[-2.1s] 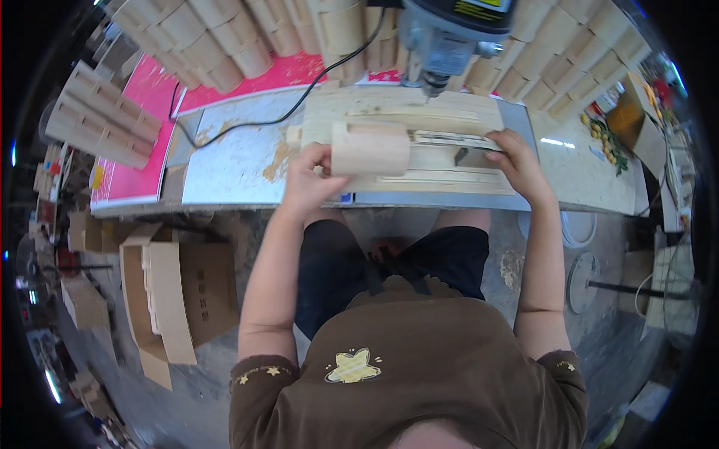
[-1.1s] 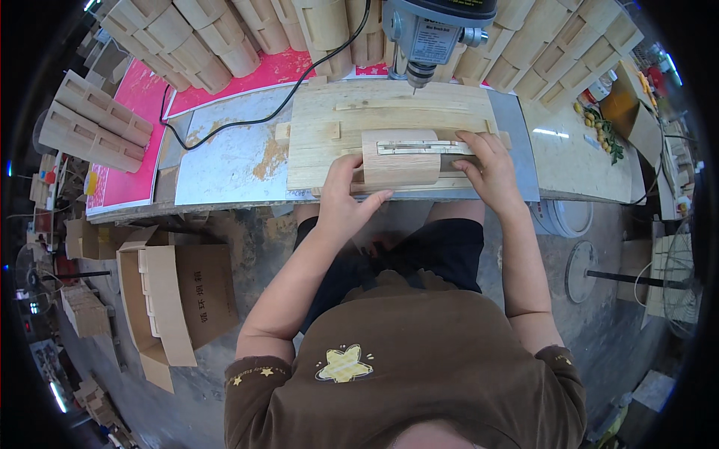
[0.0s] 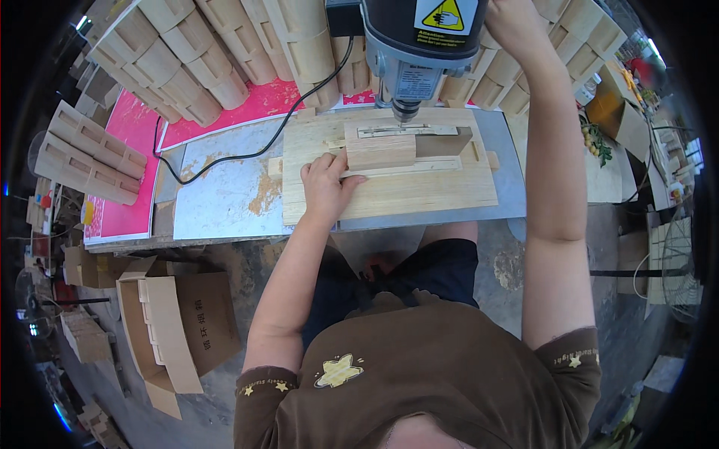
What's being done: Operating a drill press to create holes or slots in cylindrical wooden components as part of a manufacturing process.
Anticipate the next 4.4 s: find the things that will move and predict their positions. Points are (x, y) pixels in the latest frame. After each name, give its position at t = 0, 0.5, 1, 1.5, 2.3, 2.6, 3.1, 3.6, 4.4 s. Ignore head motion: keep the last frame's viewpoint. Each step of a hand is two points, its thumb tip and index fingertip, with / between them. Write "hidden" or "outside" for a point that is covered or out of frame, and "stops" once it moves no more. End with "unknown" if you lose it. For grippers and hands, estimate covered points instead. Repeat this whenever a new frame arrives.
slotted wooden cylinder: (380, 146) (375, 145) (374, 146) (402, 142) (402, 141) (407, 140) (379, 165) (203, 207) (134, 174)
wooden drilling jig with metal guide: (427, 147) (423, 146) (421, 146) (445, 143) (445, 142) (451, 143) (438, 170) (423, 180) (426, 189)
drill press feed lever: (479, 47) (468, 85) (475, 81) (482, 56) (477, 73) (479, 39) (462, 64) stops
left hand: (362, 179)/(350, 149) (357, 178)/(348, 159) (358, 180)/(347, 153) (385, 174)/(375, 144) (380, 173)/(370, 148) (393, 169)/(378, 144) (359, 188)/(345, 164) (211, 212)/(192, 202) (147, 172)/(137, 184)
right hand: outside (475, 116)/(473, 97) (488, 85)/(483, 84) (502, 23)/(501, 37) (496, 64)/(491, 75) outside (464, 167)/(462, 149) (461, 177)/(459, 158) (468, 189)/(467, 169)

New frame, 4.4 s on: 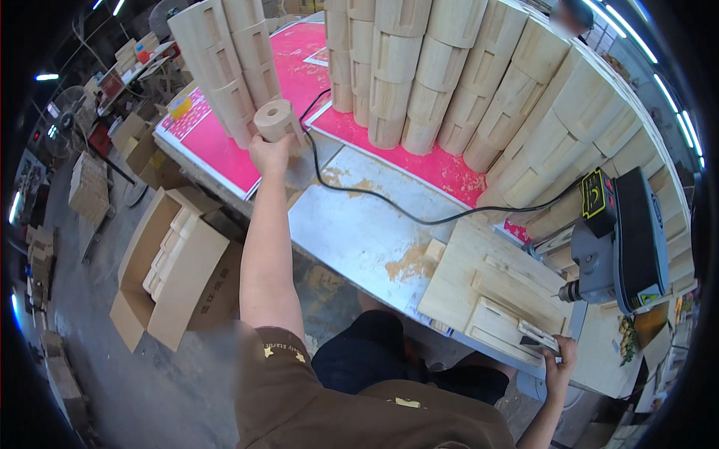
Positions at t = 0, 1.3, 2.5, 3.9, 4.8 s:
slotted wooden cylinder: (401, 16) (405, 1) (487, 334) (531, 313) (525, 291)
wooden drilling jig with metal guide: (519, 335) (518, 332) (520, 339) (547, 326) (545, 307)
left hand: (293, 135)/(272, 135) (413, 17)/outside (459, 340)/(478, 297) (494, 325)/(509, 291) (486, 302)/(499, 274)
right hand: (546, 351)/(556, 338) (538, 353)/(551, 339) (541, 343)/(552, 329) (549, 328)/(564, 314) (619, 286)/(616, 270)

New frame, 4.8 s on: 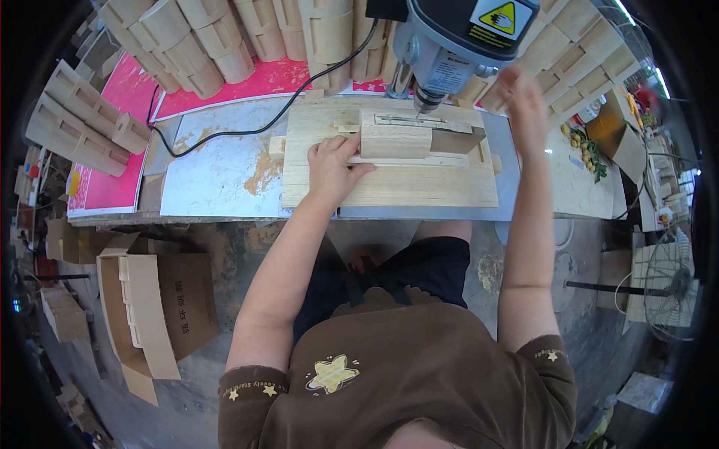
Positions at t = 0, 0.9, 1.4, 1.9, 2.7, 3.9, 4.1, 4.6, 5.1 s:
slotted wooden cylinder: (395, 135) (392, 135) (395, 134) (391, 134) (418, 136) (414, 134) (412, 133) (298, 209) (324, 207)
wooden drilling jig with metal guide: (440, 141) (439, 141) (441, 141) (439, 140) (461, 143) (457, 142) (456, 141) (429, 192) (412, 208)
drill press feed lever: (490, 70) (512, 51) (510, 76) (488, 97) (523, 45) (507, 54) (490, 66) stops
left hand: (368, 168)/(362, 135) (365, 168)/(359, 135) (365, 168)/(361, 135) (364, 167)/(359, 135) (388, 165)/(382, 136) (395, 164)/(386, 132) (394, 162)/(382, 138) (283, 210)/(275, 203) (301, 190)/(293, 214)
right hand: (512, 76)/(501, 65) (528, 5)/(523, 9) (531, 69)/(530, 81) (476, 124)/(471, 127) (527, 3)/(520, 17) (519, 1)/(508, 3) (465, 107)/(464, 92) (458, 188)/(463, 171) (438, 200)/(444, 183)

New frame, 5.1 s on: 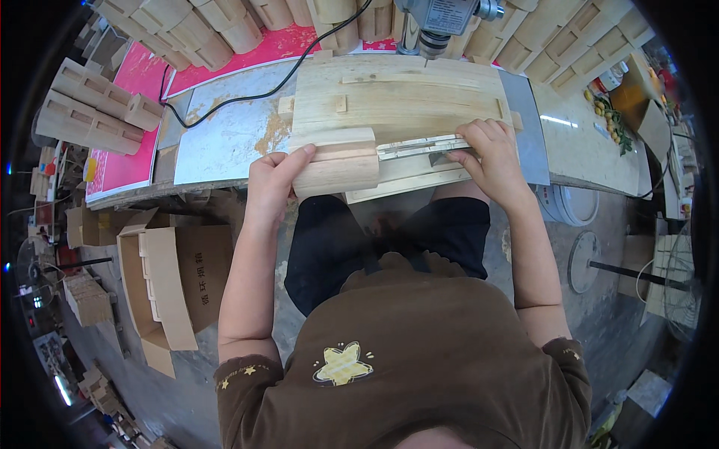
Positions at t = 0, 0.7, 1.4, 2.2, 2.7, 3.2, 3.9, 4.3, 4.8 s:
slotted wooden cylinder: (334, 162) (416, 141) (404, 89) (402, 91) (401, 91) (433, 91) (428, 92) (424, 90) (431, 95)
wooden drilling jig with metal guide: (427, 163) (460, 149) (453, 95) (451, 96) (452, 98) (479, 99) (470, 100) (470, 99) (472, 106)
drill press feed lever: (494, 9) (494, 9) (494, 9) (509, 27) (502, 41) (511, 5) (499, 41) outside (497, 11)
left hand: (308, 145)/(302, 171) (399, 188)/(378, 143) (382, 124)/(370, 91) (378, 125)/(367, 93) (380, 124)/(369, 93) (407, 121)/(399, 95) (403, 124)/(395, 90) (405, 124)/(394, 92) (408, 124)/(395, 104)
right hand: (454, 155)/(460, 137) (462, 149)/(471, 125) (465, 81)/(476, 45) (519, 48)/(519, 41) (495, 71)/(494, 63) outside (488, 76)/(485, 68) outside (474, 105)/(480, 84)

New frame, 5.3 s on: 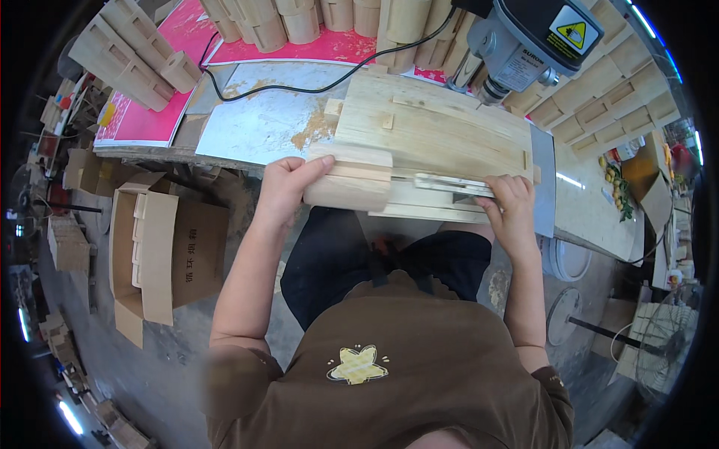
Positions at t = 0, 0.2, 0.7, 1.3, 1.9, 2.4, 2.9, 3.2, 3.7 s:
slotted wooden cylinder: (348, 177) (368, 187) (446, 165) (465, 127) (447, 120) (444, 120) (446, 119) (453, 121) (466, 126)
wooden drilling jig with metal guide: (445, 198) (447, 201) (480, 183) (499, 143) (486, 138) (483, 138) (485, 138) (491, 139) (502, 143)
drill press feed lever: (552, 77) (552, 77) (552, 77) (552, 77) (552, 77) (560, 92) (541, 101) (571, 68) (562, 94)
left hand: (328, 158)/(319, 173) (347, 169)/(339, 186) (423, 182)/(408, 158) (431, 165)/(426, 117) (413, 148)/(413, 113) (412, 149)/(411, 114) (414, 148)/(414, 114) (420, 150)/(419, 117) (433, 153)/(431, 121)
right hand: (483, 197)/(489, 181) (477, 200)/(484, 182) (483, 183)/(493, 163) (494, 142)/(505, 118) (584, 56)/(600, 45) (578, 99)/(575, 103) (529, 130)/(530, 118) (589, 42)/(583, 47) (580, 101)/(577, 117)

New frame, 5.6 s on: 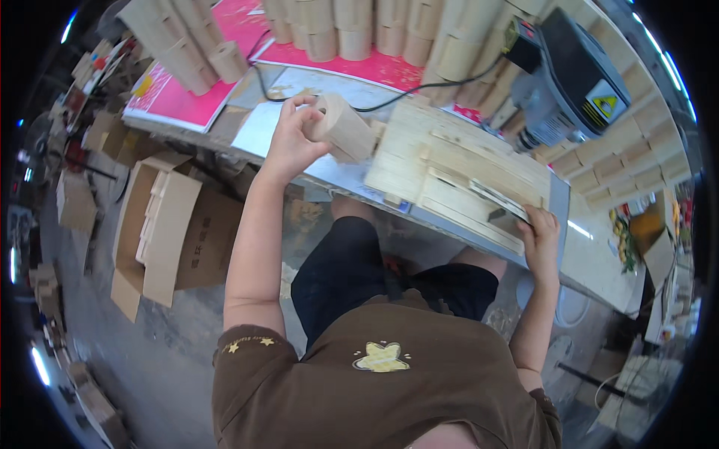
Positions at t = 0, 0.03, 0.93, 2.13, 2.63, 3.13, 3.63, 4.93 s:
slotted wooden cylinder: (340, 128) (326, 126) (205, 44) (212, 37) stops
slotted wooden cylinder: outside outside outside outside (414, 107) (434, 191) (480, 200) (477, 160)
wooden drilling jig with metal guide: (483, 210) (483, 211) (483, 217) (478, 213) (476, 218) (484, 214) (502, 216) (509, 182)
drill press feed lever: hidden hidden hidden hidden hidden (573, 130) (573, 130) (592, 128)
left hand: (327, 145)/(320, 120) (318, 144)/(311, 119) (225, 56)/(203, 54) outside (382, 140)/(397, 79) (402, 204)/(431, 161) (452, 221)/(461, 160) (443, 178)/(447, 155)
right hand: (522, 223)/(526, 209) (522, 223)/(526, 209) (522, 235)/(528, 219) (514, 236)/(521, 217) (512, 233)/(519, 216) (511, 219)/(516, 201) (512, 219)/(522, 198) (614, 81)/(605, 85)

